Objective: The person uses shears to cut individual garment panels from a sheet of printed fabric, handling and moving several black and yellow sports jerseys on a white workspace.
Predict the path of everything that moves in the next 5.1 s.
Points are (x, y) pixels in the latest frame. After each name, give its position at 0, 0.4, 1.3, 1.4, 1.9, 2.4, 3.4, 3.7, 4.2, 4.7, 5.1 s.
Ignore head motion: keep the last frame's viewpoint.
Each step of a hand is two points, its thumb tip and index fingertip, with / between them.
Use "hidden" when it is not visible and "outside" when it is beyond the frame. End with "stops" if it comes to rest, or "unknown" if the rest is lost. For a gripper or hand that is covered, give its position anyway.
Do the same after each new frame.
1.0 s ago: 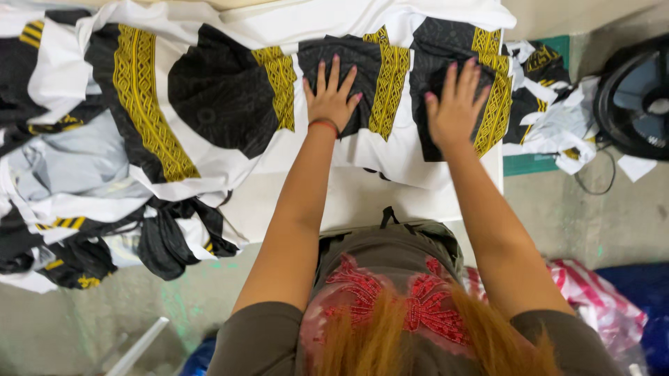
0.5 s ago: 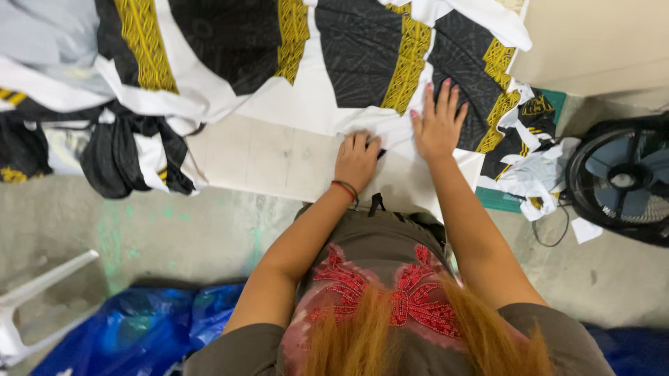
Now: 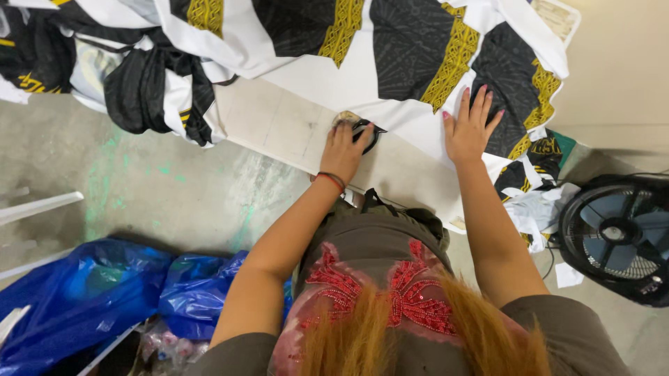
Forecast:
large black shears: (363, 132) (360, 152) (338, 165) (337, 166) (343, 158) (348, 153) (355, 127) (353, 128) (356, 127) (361, 121) (363, 109)
white fabric sheet with black and yellow printed panels: (371, 52) (377, 56) (382, 59) (380, 59) (378, 59) (377, 61) (376, 62) (375, 62) (374, 64) (382, 73) (383, 70)
left hand: (357, 142)/(370, 122) (346, 164)/(341, 156) (330, 203)/(328, 194) (329, 205)/(326, 194) (333, 200)/(330, 188) (342, 195)/(336, 187) (350, 173)/(344, 165) (346, 173)/(341, 165) (350, 174)/(346, 169) (355, 166)/(351, 159) (358, 156)/(352, 145)
right hand: (441, 115)/(464, 90) (413, 103)/(426, 79) (364, 117)/(384, 77) (364, 121)/(386, 79) (364, 136)/(386, 88) (359, 146)/(383, 97) (356, 163)/(376, 115) (357, 166)/(375, 119) (374, 142)/(379, 111) (377, 138)/(403, 90) (374, 150)/(399, 100)

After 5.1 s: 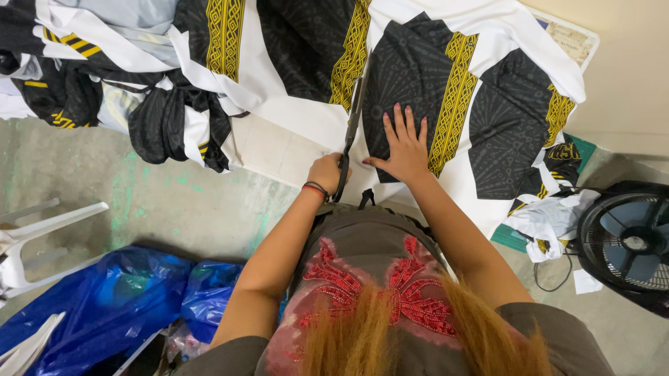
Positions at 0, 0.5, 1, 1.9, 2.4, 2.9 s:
large black shears: (353, 123) (358, 115) (353, 128) (372, 108) (379, 97) (386, 85)
white fabric sheet with black and yellow printed panels: (371, 86) (375, 83) (377, 87) (387, 89) (391, 83) (395, 82)
left hand: (349, 169)/(344, 158) (349, 161)/(343, 150) (341, 173)/(337, 163) (361, 155)/(355, 145) (370, 146)/(362, 140) (376, 132)/(369, 129)
right hand: (365, 163)/(388, 114) (409, 119)/(430, 88) (449, 121)/(503, 73) (392, 154)/(421, 105) (391, 159)/(419, 110) (390, 162)/(418, 115)

